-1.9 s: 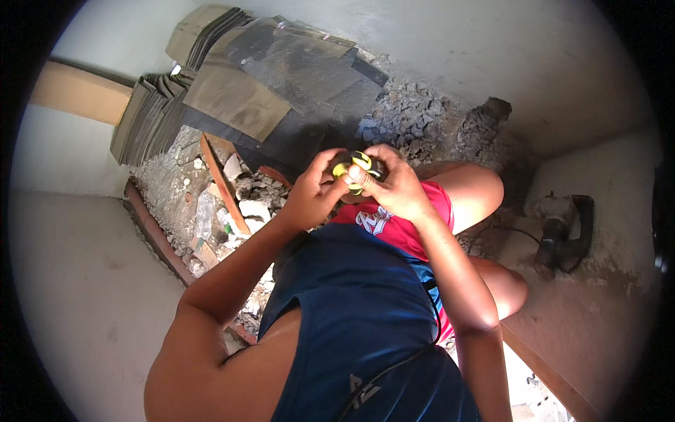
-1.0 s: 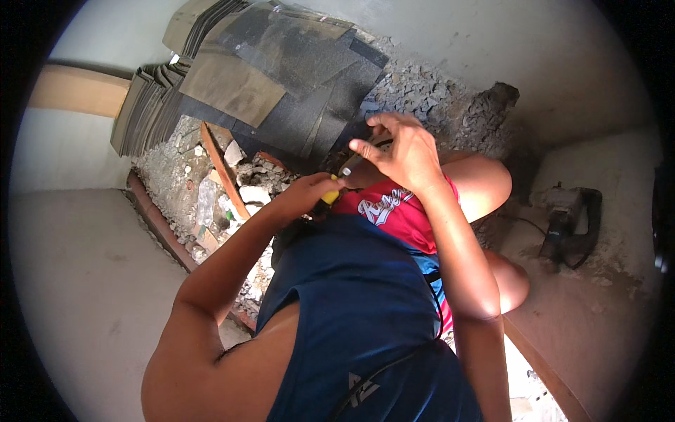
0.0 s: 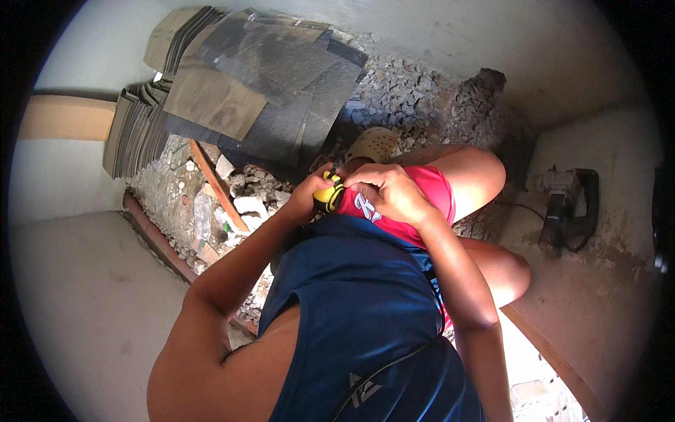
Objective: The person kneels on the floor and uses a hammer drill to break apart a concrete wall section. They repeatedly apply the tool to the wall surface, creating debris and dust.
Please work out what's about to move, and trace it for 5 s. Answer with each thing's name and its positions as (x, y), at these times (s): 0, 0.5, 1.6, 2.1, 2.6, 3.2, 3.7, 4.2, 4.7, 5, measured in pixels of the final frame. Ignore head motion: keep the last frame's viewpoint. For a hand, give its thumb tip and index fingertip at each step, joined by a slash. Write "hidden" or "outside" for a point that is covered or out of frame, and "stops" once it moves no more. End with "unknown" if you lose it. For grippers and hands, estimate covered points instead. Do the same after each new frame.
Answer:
left hand: (327, 181)/(345, 176) (335, 185)/(350, 176) (344, 183)/(349, 181) (339, 199)/(343, 172) (341, 198)/(342, 170) (345, 206)/(348, 180) (342, 197)/(343, 165) stops
right hand: (358, 187)/(348, 182) (357, 190)/(355, 181) (356, 195)/(357, 187) (347, 200)/(347, 194) (345, 193)/(359, 193) (346, 200)/(354, 195) (346, 193)/(349, 178) (348, 185)/(351, 175) (346, 181)/(345, 183) (350, 178)/(345, 183)

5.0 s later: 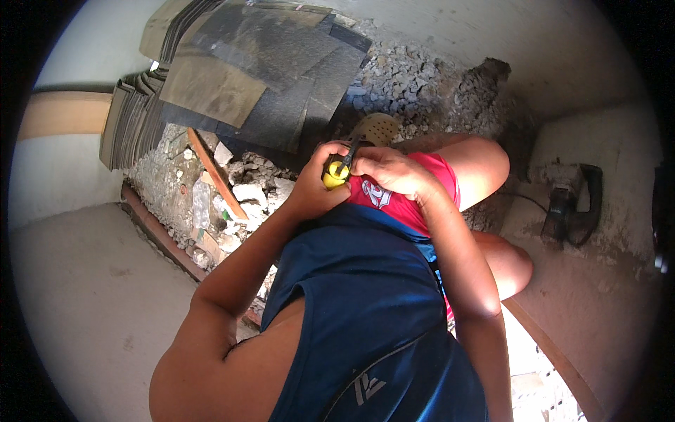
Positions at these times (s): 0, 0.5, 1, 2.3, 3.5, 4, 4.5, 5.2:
yellow and black tape measure: (336, 173) (337, 177) (330, 172) (333, 173) (346, 160) (345, 156) (349, 154) (353, 167)
left hand: (344, 184)/(343, 149) (346, 195)/(344, 158) (340, 183)/(338, 162) (339, 185)/(337, 165) (345, 183)/(353, 156) (338, 176)/(343, 162) (339, 173)/(344, 160) (342, 187)/(346, 174)
right hand: (353, 166)/(348, 170) (352, 179)/(354, 179) (351, 181)/(353, 177) (365, 191)/(352, 185) (351, 174)/(368, 166) (348, 176)/(356, 164) (349, 180)/(356, 168) (365, 186)/(366, 182)

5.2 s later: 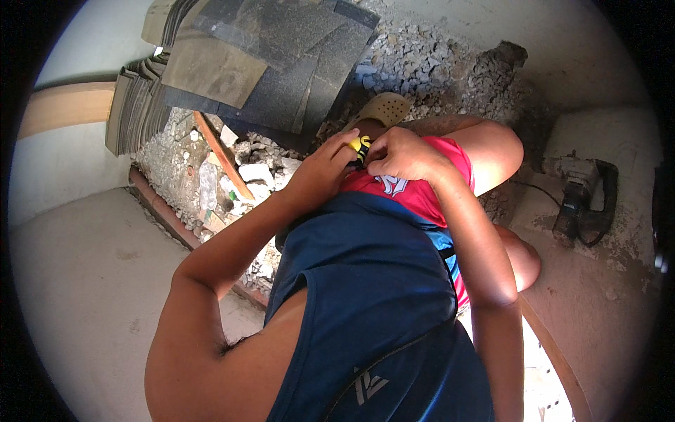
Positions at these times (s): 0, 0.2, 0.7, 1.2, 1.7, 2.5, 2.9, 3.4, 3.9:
left hand: (348, 169)/(352, 156) (350, 170)/(354, 156) (350, 169)/(354, 157) (347, 161)/(359, 147) (349, 165)/(356, 149) (359, 187)/(373, 140) (355, 181)/(367, 130) (351, 161)/(371, 121) (356, 170)/(381, 132)
right hand: (372, 169)/(373, 164) (375, 172)/(374, 168) (382, 169)/(371, 164) (371, 156)/(366, 149) (373, 154)/(363, 148) (376, 176)/(392, 175) (373, 174)/(381, 170) (391, 144)/(393, 128) (388, 141)/(389, 140)

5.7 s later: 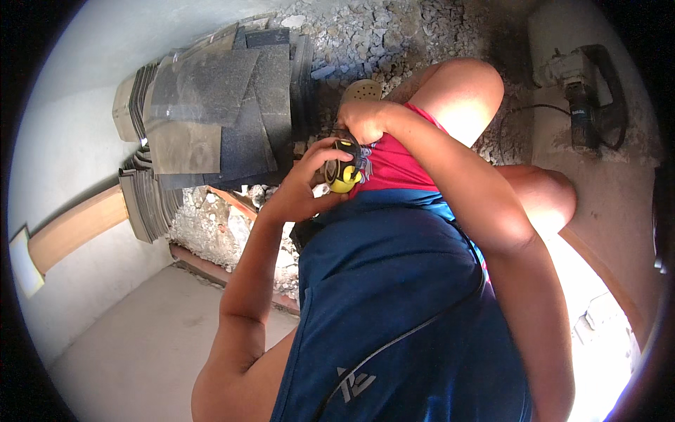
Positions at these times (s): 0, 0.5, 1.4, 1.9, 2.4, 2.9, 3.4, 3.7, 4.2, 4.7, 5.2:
yellow and black tape measure: (343, 169) (337, 153) (340, 149) (319, 153) hidden hidden hidden hidden hidden hidden hidden
grey and black hammer drill: (586, 93) (586, 93) (586, 93) (586, 93) (576, 91) (560, 87) (534, 70) (530, 86) (493, 65) (436, 62) (432, 51)
left hand: (345, 199)/(350, 158) (338, 169)/(349, 133) (347, 174)/(350, 131) (301, 153)/(311, 140) (280, 138)/(268, 104) (519, 89)/(508, 88) (522, 47)/(533, 83) (518, 61)/(535, 102) (509, 59)/(481, 69) (444, 71)/(429, 48) (446, 65)/(434, 42)
right hand: (360, 140)/(350, 136) (374, 87)/(386, 85) (340, 186)/(337, 180) (523, 77)/(526, 61) (599, 69)/(607, 68) (572, 62)/(580, 63) (537, 14)/(540, 34) (567, 39)/(557, 52) (560, 84)/(555, 81) (466, 91)/(462, 89) (450, 81)/(444, 80)

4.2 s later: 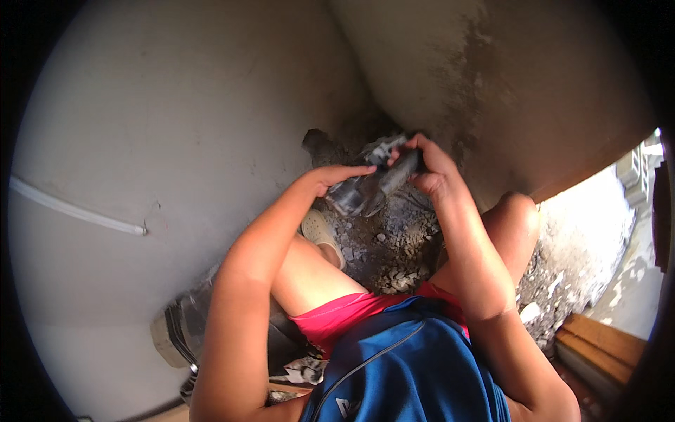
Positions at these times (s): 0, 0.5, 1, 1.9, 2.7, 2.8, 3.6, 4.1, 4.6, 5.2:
grey and black hammer drill: (374, 177) (353, 206) (346, 201) (346, 197) (347, 195) (346, 194) (352, 204) (374, 187) (399, 157) (397, 148)
left hand: (370, 169)/(371, 188) (352, 216)/(339, 204) (350, 210)/(337, 197) (351, 203)/(334, 191) (352, 200)/(332, 190) (352, 199)/(332, 189) (354, 212)/(345, 202) (375, 179)/(373, 191) (380, 148)/(392, 168) (264, 100)/(338, 71)
right hand: (406, 141)/(403, 142) (381, 207)/(378, 210) (370, 210)/(366, 213) (367, 206)/(363, 211) (367, 203)/(362, 207) (367, 202)/(363, 205) (374, 209)/(370, 214) (401, 149)/(400, 158) (387, 97)/(391, 102) (391, 93)/(397, 104)

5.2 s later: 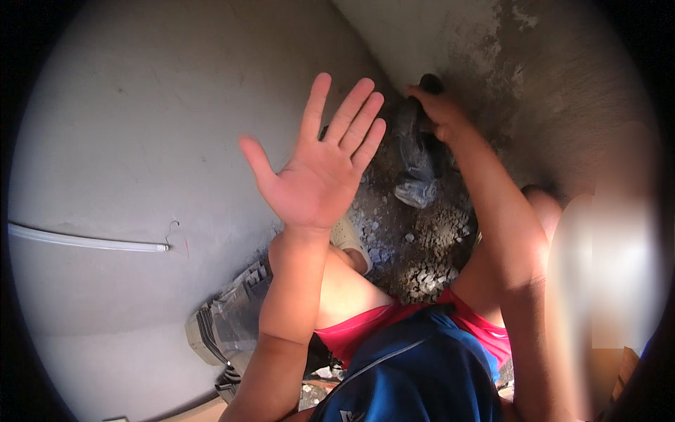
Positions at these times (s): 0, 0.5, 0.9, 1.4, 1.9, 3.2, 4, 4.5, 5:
grey and black hammer drill: (417, 148) (413, 152) (416, 154) (415, 171) (418, 142) (410, 155) (429, 163) (393, 114) (343, 107)
left hand: (238, 136)/(326, 79) (337, 124)/(349, 27) (429, 138)/(389, 29) (500, 94)/(470, 22) unknown
right hand: (404, 85)/(414, 96) (406, 90)/(415, 105) (407, 91)/(416, 105) (402, 96)/(410, 111) (407, 99)/(414, 106) (412, 88)/(411, 95) (404, 92)/(408, 105) (481, 89)/(421, 61) (405, 91)/(394, 114)

